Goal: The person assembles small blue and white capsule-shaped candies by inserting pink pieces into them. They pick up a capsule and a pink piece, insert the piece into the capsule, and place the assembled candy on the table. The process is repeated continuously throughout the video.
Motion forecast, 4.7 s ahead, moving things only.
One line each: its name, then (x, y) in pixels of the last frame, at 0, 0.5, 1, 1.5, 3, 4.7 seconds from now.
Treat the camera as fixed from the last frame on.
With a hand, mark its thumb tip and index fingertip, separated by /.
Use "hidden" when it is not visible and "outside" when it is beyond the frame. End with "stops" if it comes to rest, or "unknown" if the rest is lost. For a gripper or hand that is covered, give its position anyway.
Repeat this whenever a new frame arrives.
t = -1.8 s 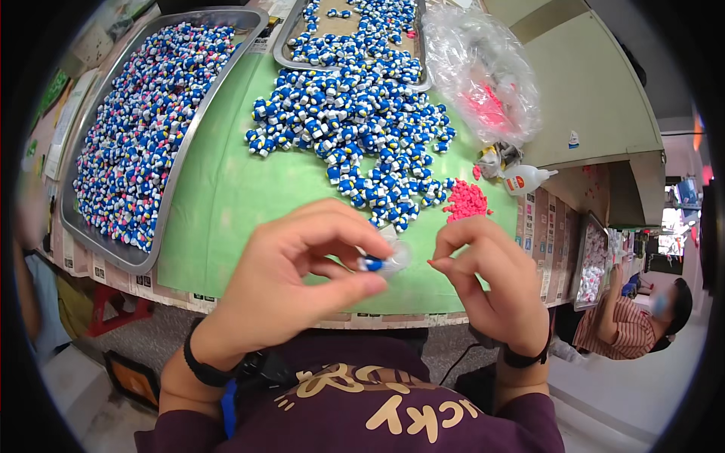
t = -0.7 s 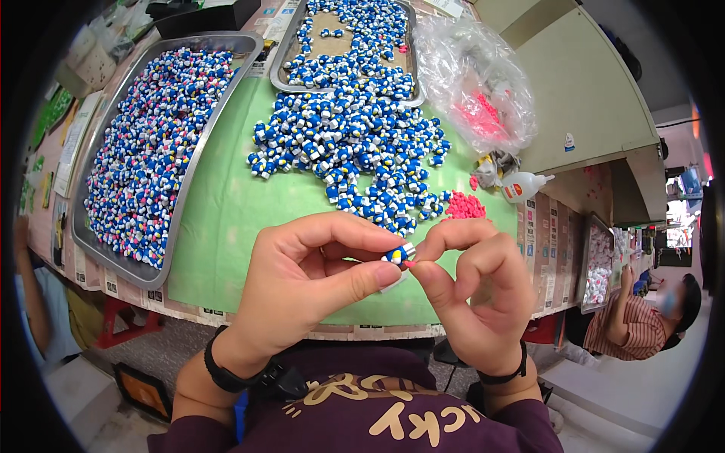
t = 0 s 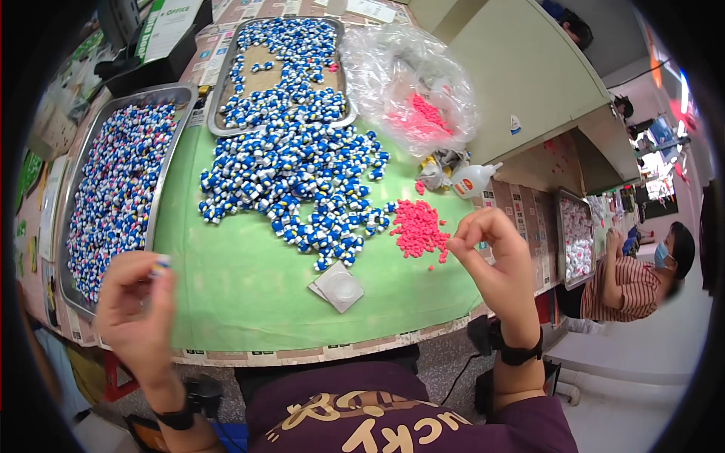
blue and white capsule: (322, 265) (322, 265) (297, 267) (271, 269) (287, 276) hidden
left hand: (162, 271)/(151, 262) (258, 257)/(264, 234) (309, 279)/(319, 267) (265, 281)/(279, 262) (285, 292)/(283, 262) (286, 260)/(293, 240)
right hand: (452, 248)/(467, 247) (442, 269)/(444, 264) (438, 267)/(437, 261) (432, 280)/(431, 274) (382, 284)/(389, 291) (419, 261)/(421, 256)

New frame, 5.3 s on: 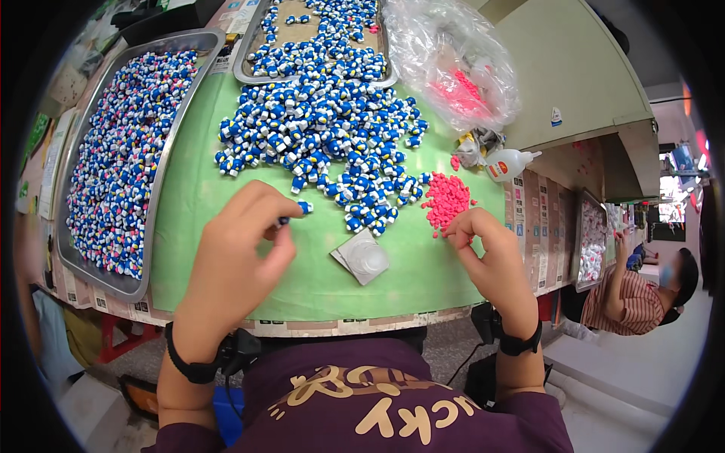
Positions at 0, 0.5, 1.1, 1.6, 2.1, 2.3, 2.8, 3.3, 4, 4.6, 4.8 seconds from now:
blue and white capsule: (282, 221) (301, 244) (306, 253) hidden hidden hidden hidden hidden hidden (301, 239) (317, 240)
small pink piece: hidden hidden hidden hidden hidden hidden hidden (388, 306) (384, 304) (385, 257) (385, 263)
left hand: (280, 231)/(291, 215) (291, 258)/(300, 225) (293, 260)/(298, 237) (339, 282)/(355, 265) (368, 292)/(384, 278) (365, 300)/(377, 285) (373, 317)/(383, 296) (374, 317)/(383, 298) (367, 308)/(371, 297) (300, 256)/(305, 223) (313, 264)/(309, 227)
right hand: (457, 242)/(462, 236) (445, 242)/(446, 236) (442, 241)/(446, 236) (433, 247)/(435, 239) (388, 302)/(398, 305) (386, 302)/(396, 307) (399, 306)/(411, 308) (395, 292)/(442, 277) (400, 300)/(426, 306) (412, 252)/(403, 250) (408, 262)/(417, 258)

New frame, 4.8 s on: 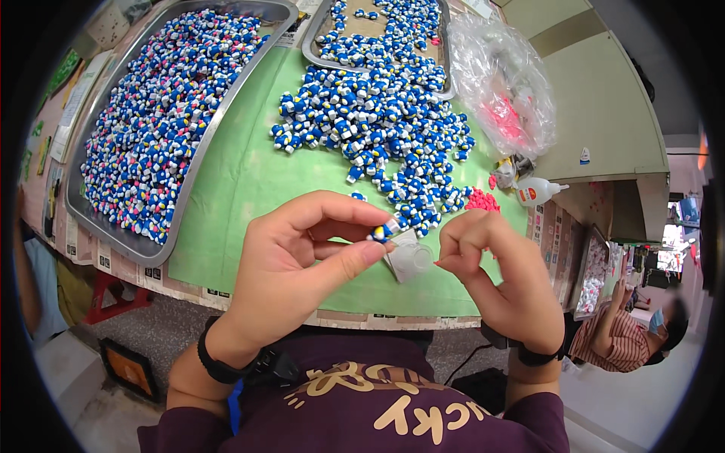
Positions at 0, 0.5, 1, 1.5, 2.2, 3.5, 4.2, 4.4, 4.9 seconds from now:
blue and white capsule: (384, 231) (429, 254) (365, 242) hidden hidden hidden hidden hidden hidden
blue and white capsule: (358, 197) (358, 197) (358, 197) (358, 197) (312, 201) hidden (371, 224) (377, 228) (425, 251)
small pink piece: hidden hidden hidden hidden hidden (444, 291) (437, 261) stops
left hand: (375, 254)/(379, 217) (415, 277)/(422, 243) (342, 255)/(343, 248) (232, 173)/(230, 143) (312, 208)/(327, 191) (427, 290)/(438, 280) (357, 240)/(371, 207) (370, 246)/(378, 212) (411, 274)/(416, 239)
right hand: (454, 265)/(470, 261) (445, 267)/(501, 273) (475, 248)/(513, 246) (507, 233)/(519, 232) (477, 240)/(481, 236) (449, 293)/(480, 302) (450, 258)/(448, 262) (453, 262)/(465, 267) (442, 262)/(478, 277)

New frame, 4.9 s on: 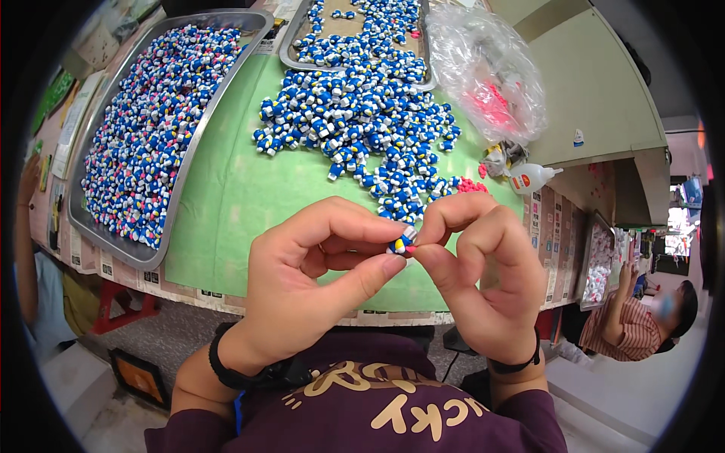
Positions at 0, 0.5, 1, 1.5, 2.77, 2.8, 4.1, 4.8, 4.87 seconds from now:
blue and white capsule: (401, 242) (344, 238) hidden hidden hidden hidden hidden hidden hidden
bunch of blue and white capsules: (406, 185) (406, 185) (406, 185) (349, 179) (336, 197) (323, 176) stops
left hand: (390, 267)/(391, 231) (327, 250)/(321, 237) (245, 153)/(234, 102) (310, 235)/(316, 172) (265, 198)/(280, 156) (258, 199)/(272, 156) (294, 233)/(297, 210) (365, 255)/(379, 244) (389, 266)/(402, 257)
right hand: (421, 253)/(457, 266) (442, 248)/(485, 242) (447, 203)/(448, 172) (371, 180)/(361, 137) (465, 213)/(467, 209) (463, 212)/(465, 207) (454, 232)/(454, 231) (459, 250)/(474, 246) (458, 265)/(479, 267)

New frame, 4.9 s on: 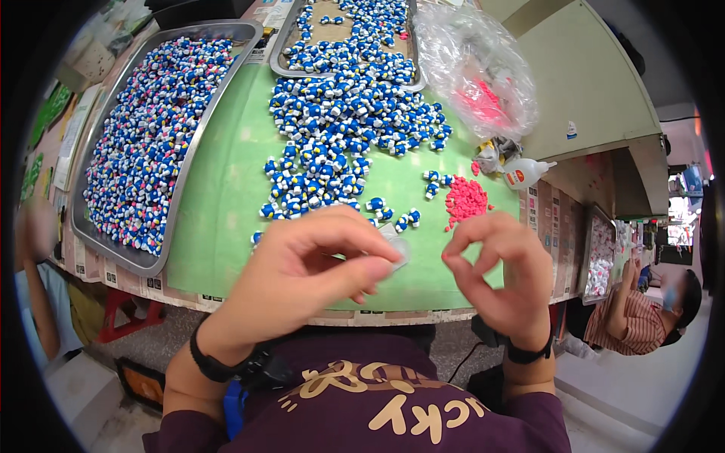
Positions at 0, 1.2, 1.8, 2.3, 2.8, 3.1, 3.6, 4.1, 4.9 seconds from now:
blue and white capsule: hidden (384, 280) (376, 246) (331, 222) (376, 237) (383, 241) (123, 200) hidden hidden
small pink piece: hidden hidden (425, 261) (410, 254) (389, 246) hidden hidden hidden hidden
left hand: (378, 266)/(391, 256) (407, 301)/(408, 288) (378, 261)/(386, 239) (324, 245)/(326, 205) (372, 261)/(365, 225) (373, 263)/(372, 240) (128, 208)/(117, 198) (257, 261)/(249, 243) (396, 287)/(412, 269)
right hand: (449, 263)/(469, 263) (426, 301)/(438, 306) (440, 265)/(456, 267) (432, 248)/(424, 246) (404, 245)/(437, 255) (396, 248)/(429, 252) (473, 225)/(480, 222) (458, 234)/(461, 229) (422, 282)/(447, 291)

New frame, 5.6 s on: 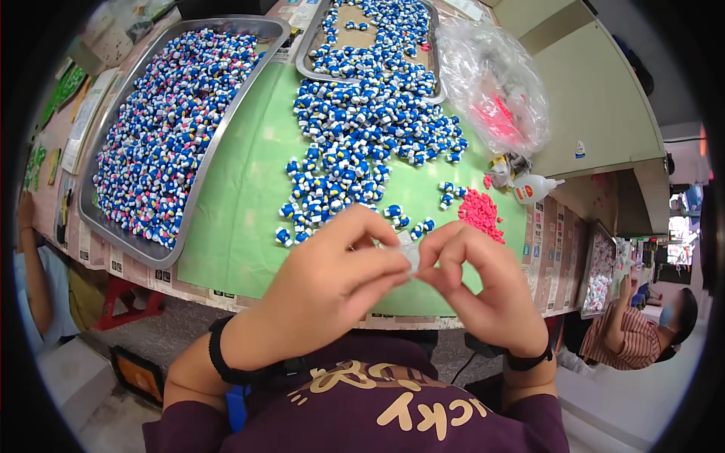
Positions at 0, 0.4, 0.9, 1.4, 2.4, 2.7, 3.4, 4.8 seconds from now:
blue and white capsule: hidden (346, 230) (397, 243) (398, 258) hidden hidden hidden hidden
blue and white capsule: (283, 237) (283, 237) hidden hidden (302, 265) hidden hidden (392, 234)
small pink piece: hidden hidden (412, 253) (403, 264) hidden hidden hidden hidden
left hand: (387, 273)/(404, 261) (346, 243)/(354, 214) (391, 267)/(386, 233) (381, 269)/(384, 257) (297, 273)/(301, 258) (324, 269)/(336, 252) (412, 290)/(416, 294) (384, 248)/(389, 212)
right hand: (432, 272)/(458, 276) (446, 252)/(439, 248) (427, 257)/(459, 258) (420, 250)/(461, 249) (473, 241)/(476, 237) (464, 253)/(478, 251) (438, 300)/(458, 305) (424, 261)/(463, 276)

